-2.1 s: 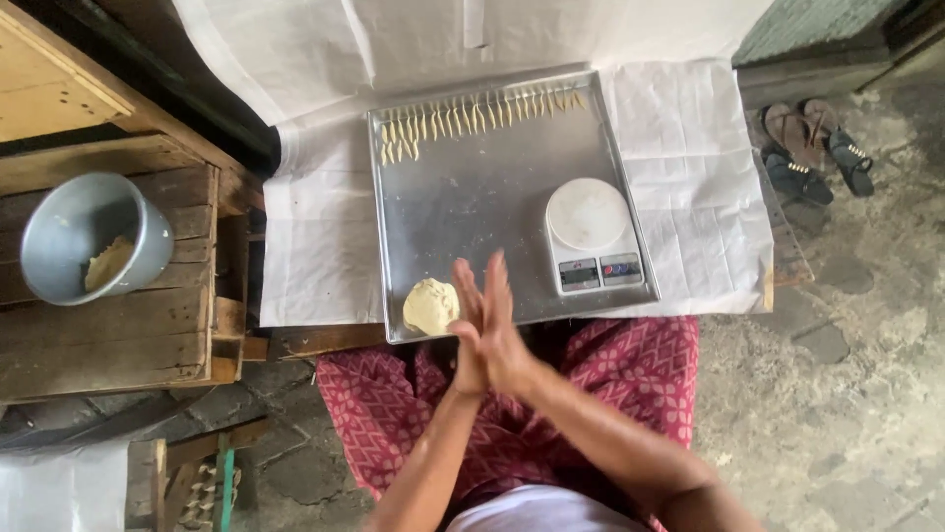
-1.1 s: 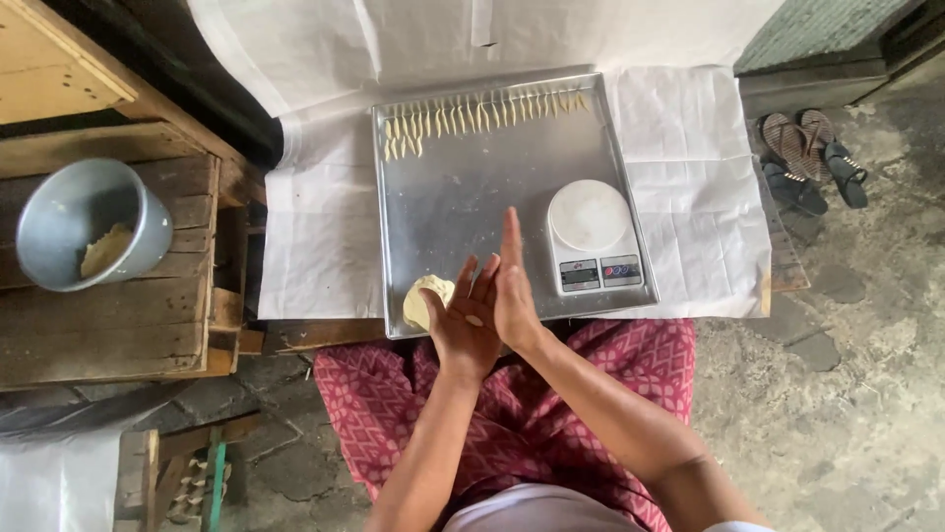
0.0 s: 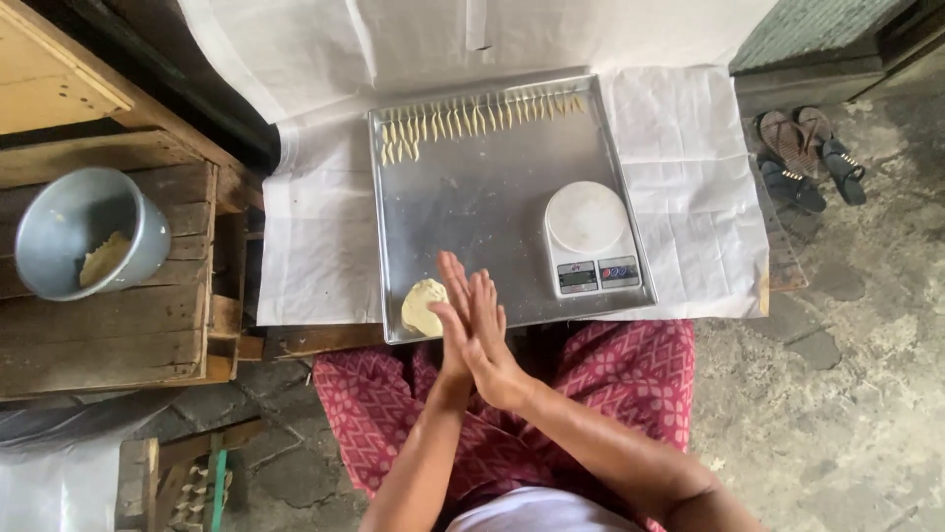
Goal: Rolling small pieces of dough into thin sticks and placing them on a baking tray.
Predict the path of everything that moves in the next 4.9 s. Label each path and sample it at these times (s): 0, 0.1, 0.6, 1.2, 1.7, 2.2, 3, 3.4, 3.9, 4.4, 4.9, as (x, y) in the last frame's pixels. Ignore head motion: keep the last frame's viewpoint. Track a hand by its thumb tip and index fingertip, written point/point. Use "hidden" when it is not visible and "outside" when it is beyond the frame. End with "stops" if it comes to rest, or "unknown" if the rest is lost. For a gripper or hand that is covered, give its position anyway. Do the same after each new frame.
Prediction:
left hand: (433, 302)/(448, 254) (453, 312)/(462, 262) (440, 301)/(448, 252) (395, 318)/(421, 246) (406, 321)/(408, 249) (404, 322)/(410, 244) (404, 307)/(420, 245) (405, 296)/(457, 239) (391, 289)/(455, 227) (404, 297)/(441, 234) (389, 289)/(438, 232)
right hand: (496, 269)/(507, 220) (501, 263)/(510, 217) (471, 296)/(481, 238) (453, 356)/(463, 261) (458, 376)/(459, 286) (452, 391)/(453, 287) (441, 375)/(450, 270) (457, 317)/(464, 234) (493, 327)/(478, 261) (454, 370)/(455, 287) (452, 388)/(447, 299)

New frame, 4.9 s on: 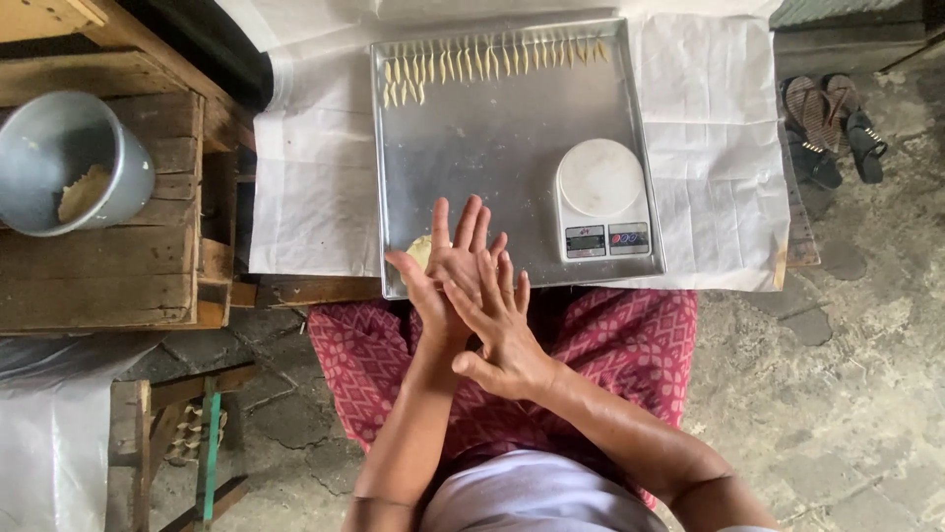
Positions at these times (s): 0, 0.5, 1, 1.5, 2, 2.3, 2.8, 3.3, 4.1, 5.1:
small dough stick: (458, 282) (456, 287) (465, 244) (440, 100) (436, 98) stops
large lump of yellow dough: (419, 254) (419, 254) (419, 254) (419, 254) (419, 254) (419, 254) (419, 254) (434, 256) (443, 260) (448, 267)
left hand: (386, 256)/(441, 197) (386, 258)/(452, 196) (397, 249)/(444, 210) (437, 251)/(459, 239) (433, 248)/(456, 238) (431, 251)/(456, 240) (438, 258)/(457, 245) (453, 263)/(448, 251) (449, 266)/(442, 256) (444, 264)/(436, 253)
right hand: (450, 366)/(449, 272) (468, 301)/(469, 288) (477, 259)/(473, 261) (445, 116)/(448, 120) (436, 94)/(430, 100) (433, 96)/(433, 110) (455, 199)/(458, 202) (456, 264)/(458, 257) (455, 271)/(455, 269) (463, 273)/(465, 271)

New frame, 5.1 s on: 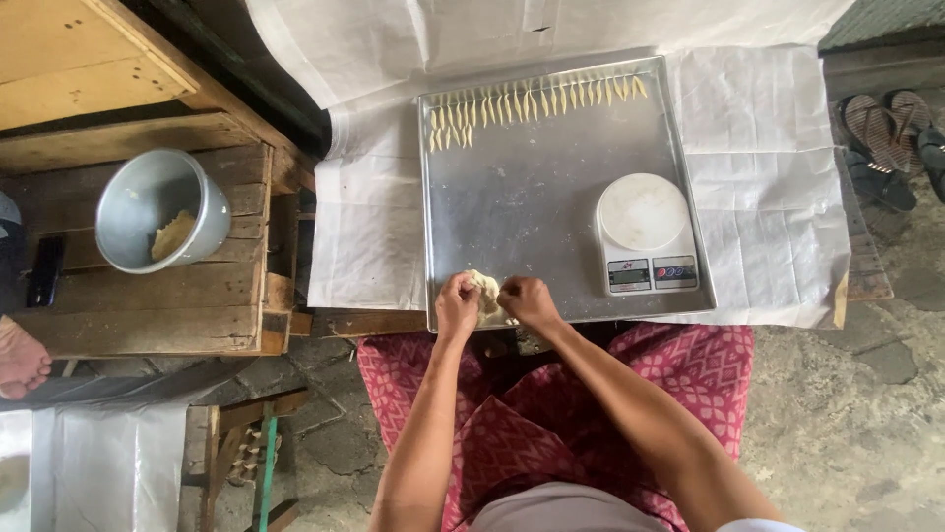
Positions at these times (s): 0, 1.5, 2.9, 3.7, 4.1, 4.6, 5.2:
small dough stick: hidden (521, 298) (565, 265) (633, 208) (635, 217) stops
large lump of yellow dough: (481, 294) (462, 295) stops
left hand: (478, 292)/(471, 281) (521, 297)/(519, 292) (503, 289)/(507, 288) (468, 288)/(471, 286) (470, 289)/(473, 288) (490, 300)/(488, 293) (499, 301)/(500, 296)
right hand: (497, 300)/(499, 298) (526, 302)/(521, 288) (566, 271)/(561, 258) (638, 210)/(633, 205) (612, 236)/(604, 231) (558, 301)/(551, 295) (596, 251)/(594, 246)

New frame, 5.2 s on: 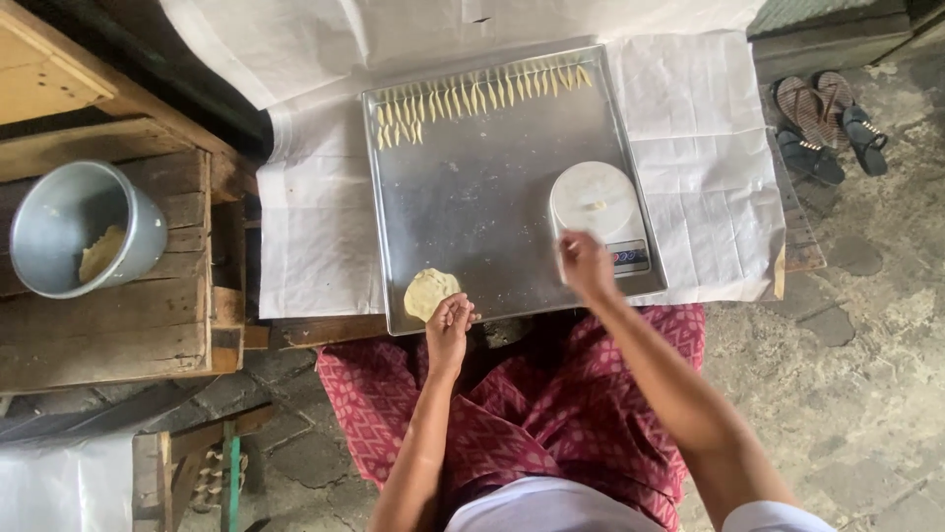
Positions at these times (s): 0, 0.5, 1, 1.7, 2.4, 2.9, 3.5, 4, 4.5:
small dough stick: (594, 205) (598, 209) (560, 249) (482, 329) hidden hidden hidden hidden (481, 319)
left hand: (466, 301)/(466, 296) (465, 301)/(467, 296) (471, 300)/(472, 293) (509, 317)/(506, 289) (447, 316)/(459, 263) (473, 299)/(451, 257) (476, 311)/(473, 257) (453, 308)/(460, 265) (420, 300)/(478, 266)
right hand: (558, 244)/(555, 240) (598, 212)/(598, 205) (559, 247)/(551, 239) (511, 252)/(511, 236) (487, 282)/(488, 237) (493, 308)/(490, 257) (502, 278)/(495, 225) (492, 331)/(488, 274) (503, 284)/(503, 225)

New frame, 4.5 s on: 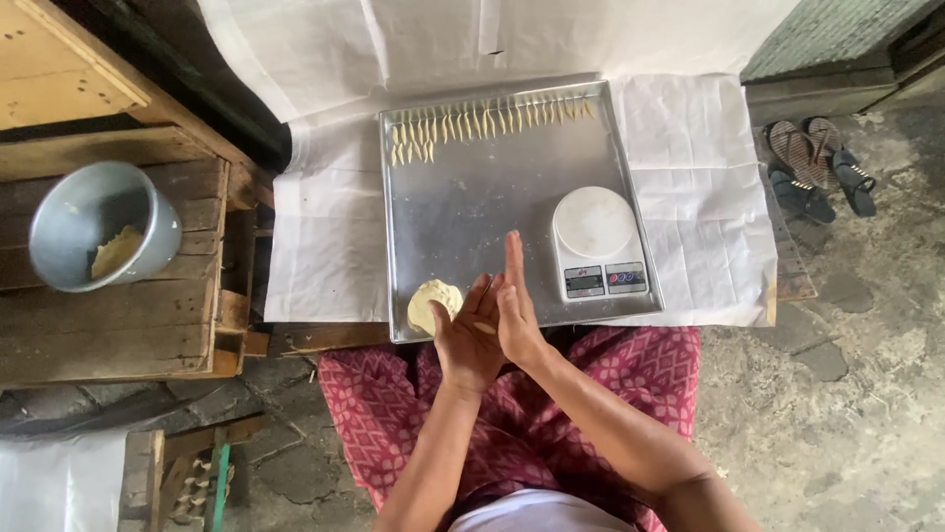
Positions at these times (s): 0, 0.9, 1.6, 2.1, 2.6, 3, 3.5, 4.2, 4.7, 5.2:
small dough stick: (484, 327) hidden hidden hidden hidden hidden hidden (467, 297) hidden hidden
left hand: (426, 306)/(482, 276) (465, 303)/(470, 258) (408, 316)/(404, 259) (418, 331)/(419, 264) (421, 316)/(420, 258) (458, 297)/(438, 260) (477, 287)/(477, 248) (401, 287)/(470, 240) (424, 289)/(455, 244) (425, 296)/(448, 249)
right hand: (508, 290)/(510, 235) (465, 320)/(471, 265) (457, 359)/(467, 284) (449, 403)/(453, 304) (459, 356)/(466, 288) (454, 347)/(453, 279) (473, 297)/(477, 248) (477, 336)/(477, 272) (455, 383)/(466, 301) (454, 391)/(459, 302)

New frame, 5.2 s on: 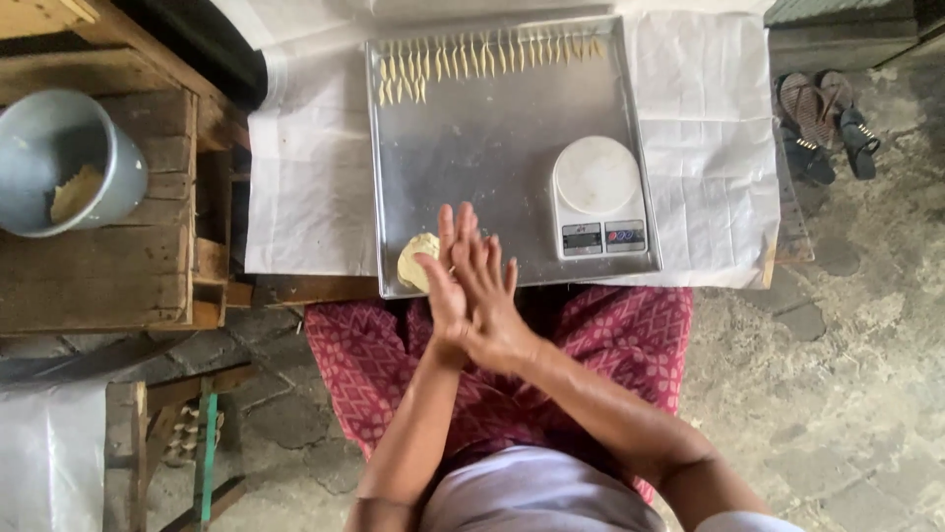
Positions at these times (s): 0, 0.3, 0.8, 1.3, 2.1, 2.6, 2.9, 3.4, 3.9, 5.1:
small dough stick: hidden hidden (452, 272) (458, 272) (468, 273) (475, 263) (479, 264) (490, 260) hidden hidden
left hand: (417, 263)/(444, 211) (406, 261)/(439, 207) (384, 262)/(448, 203) (451, 258)/(491, 221) (408, 246)/(473, 210) (440, 253)/(479, 220) (447, 256)/(481, 226) (486, 269)/(483, 237) (497, 277)/(489, 238) (517, 279)/(526, 258)
right hand: (446, 365)/(453, 269) (442, 361)/(444, 266) (488, 325)/(485, 243) (492, 249)/(500, 199) (511, 262)/(509, 201) (488, 274)/(487, 266) (493, 272)/(492, 265) (503, 266)/(498, 256) (500, 269)/(493, 264) (526, 234)/(519, 212)

